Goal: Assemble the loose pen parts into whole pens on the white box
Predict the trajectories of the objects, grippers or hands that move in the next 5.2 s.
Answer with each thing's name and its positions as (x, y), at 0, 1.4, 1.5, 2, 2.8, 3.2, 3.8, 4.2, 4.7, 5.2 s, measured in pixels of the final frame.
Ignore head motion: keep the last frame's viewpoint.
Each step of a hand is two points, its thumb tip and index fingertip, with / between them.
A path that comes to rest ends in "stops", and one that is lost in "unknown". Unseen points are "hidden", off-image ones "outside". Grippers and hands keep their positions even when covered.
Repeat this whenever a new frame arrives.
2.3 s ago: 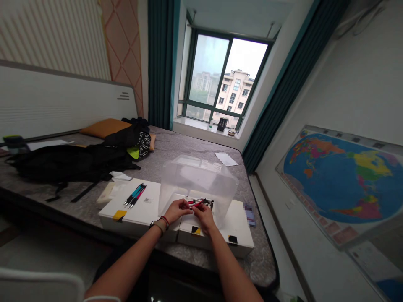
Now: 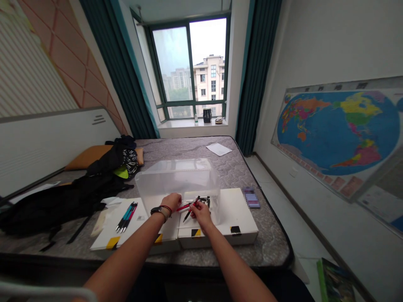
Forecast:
red pen barrel: (184, 206) (183, 207) (183, 207) (183, 208) (185, 205) (179, 206) (183, 203) (183, 200) stops
red pen section with black grip: (191, 210) (190, 210) (190, 210) (190, 211) (190, 214) (185, 214) (184, 207) (180, 207) stops
left hand: (180, 203)/(181, 204) (190, 195)/(191, 193) (190, 194)/(190, 193) (189, 195)/(188, 194) (182, 200)/(183, 199) (174, 199)/(175, 199) (177, 199)/(178, 198) (177, 202)/(178, 201) stops
right hand: (191, 205)/(192, 207) (188, 209)/(187, 210) (188, 210)/(187, 209) (188, 210)/(188, 208) (188, 209)/(188, 209) (189, 205)/(187, 206) (192, 202)/(192, 205) (188, 192)/(190, 196) stops

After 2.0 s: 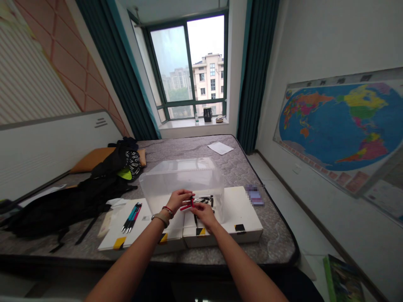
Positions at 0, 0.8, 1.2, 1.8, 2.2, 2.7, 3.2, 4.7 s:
red pen barrel: (186, 207) (188, 204) (183, 206) (186, 203) (186, 200) (183, 199) (184, 200) (180, 204)
red pen section with black grip: (194, 211) (194, 213) (189, 214) (188, 207) (184, 207) stops
left hand: (192, 194)/(191, 194) (185, 200)/(187, 199) (177, 199)/(178, 199) (180, 198)/(181, 198) (181, 202)/(181, 201) (177, 201)/(178, 202) (178, 201)/(180, 203) (174, 200)/(178, 202)
right hand: (191, 209)/(192, 207) (191, 208)/(192, 209) (192, 205)/(190, 205) (195, 201)/(195, 204) (191, 192)/(193, 196) (187, 195)/(190, 193) (188, 194)/(193, 192) (198, 207)/(197, 208)

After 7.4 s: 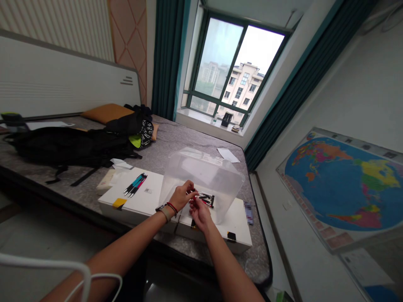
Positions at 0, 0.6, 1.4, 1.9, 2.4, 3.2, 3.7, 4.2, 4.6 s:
left hand: (198, 193)/(194, 189) (195, 190)/(190, 187) (188, 189)/(192, 191) (190, 191)/(193, 191) (189, 191)/(192, 191) (187, 193)/(187, 189) (185, 191)/(185, 189) (185, 192)/(183, 191) (180, 192)/(180, 190)
right hand: (197, 197)/(195, 198) (195, 199)/(195, 197) (194, 195)/(192, 191) (190, 198)/(186, 193) (190, 198)/(187, 193) (191, 199)/(187, 194) (196, 195)/(195, 191) (210, 194)/(210, 193) (207, 191)/(207, 191)

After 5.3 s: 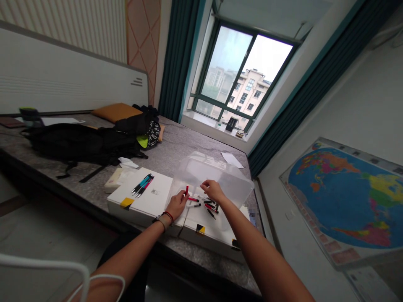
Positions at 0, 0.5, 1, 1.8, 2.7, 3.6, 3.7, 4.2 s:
right hand: (201, 187)/(201, 188) (199, 198)/(195, 198) (198, 197)/(196, 199) (200, 198)/(198, 197) (195, 197)/(195, 198) (195, 185)/(195, 186) (194, 185)/(193, 185) (194, 185)/(190, 184)

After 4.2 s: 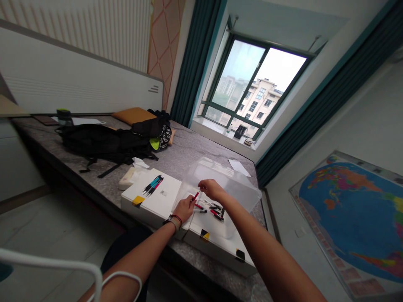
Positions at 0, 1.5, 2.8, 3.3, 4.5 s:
right hand: (202, 190)/(198, 188) (208, 199)/(205, 199) (206, 194)/(204, 193) (203, 194)/(201, 194) (217, 213)/(214, 211)

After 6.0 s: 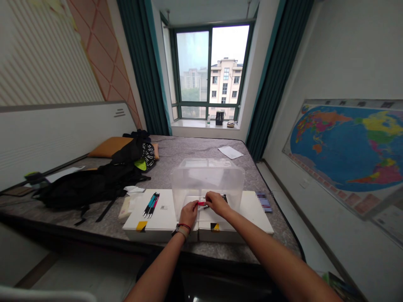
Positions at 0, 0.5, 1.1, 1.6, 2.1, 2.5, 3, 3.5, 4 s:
right hand: (206, 203)/(207, 202) (209, 200)/(210, 203) (211, 201)/(212, 206) (212, 205)/(213, 203) (212, 200)/(211, 209) (211, 203)/(212, 203) (209, 204)/(212, 206) stops

